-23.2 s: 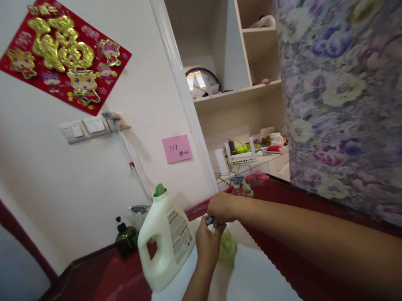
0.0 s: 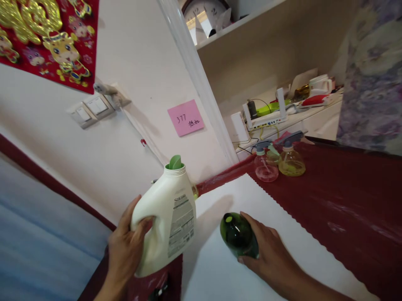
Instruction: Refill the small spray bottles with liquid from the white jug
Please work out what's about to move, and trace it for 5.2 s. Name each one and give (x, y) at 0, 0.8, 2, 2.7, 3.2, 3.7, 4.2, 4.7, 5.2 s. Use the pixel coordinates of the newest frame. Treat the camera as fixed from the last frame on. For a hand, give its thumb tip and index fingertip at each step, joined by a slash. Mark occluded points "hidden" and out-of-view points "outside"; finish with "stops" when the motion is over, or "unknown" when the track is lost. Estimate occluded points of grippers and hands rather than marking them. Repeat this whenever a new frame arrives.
white jug with green spout: (166, 219) (184, 200) stops
black pump head with tube: (161, 290) hidden outside (175, 248) (190, 198) (224, 215) (224, 213) (224, 211) (223, 209)
left hand: (148, 212)/(137, 199) (170, 201)/(158, 194) outside/(162, 287) unknown

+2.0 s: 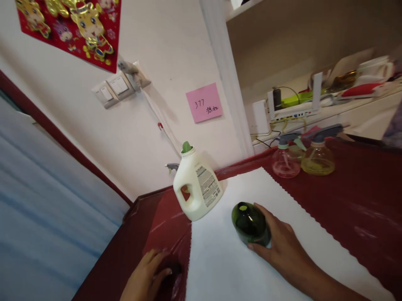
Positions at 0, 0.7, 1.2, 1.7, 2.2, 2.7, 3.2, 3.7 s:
black pump head with tube: (170, 268) (189, 224) (209, 179) (239, 201) (239, 199) (239, 197) stops

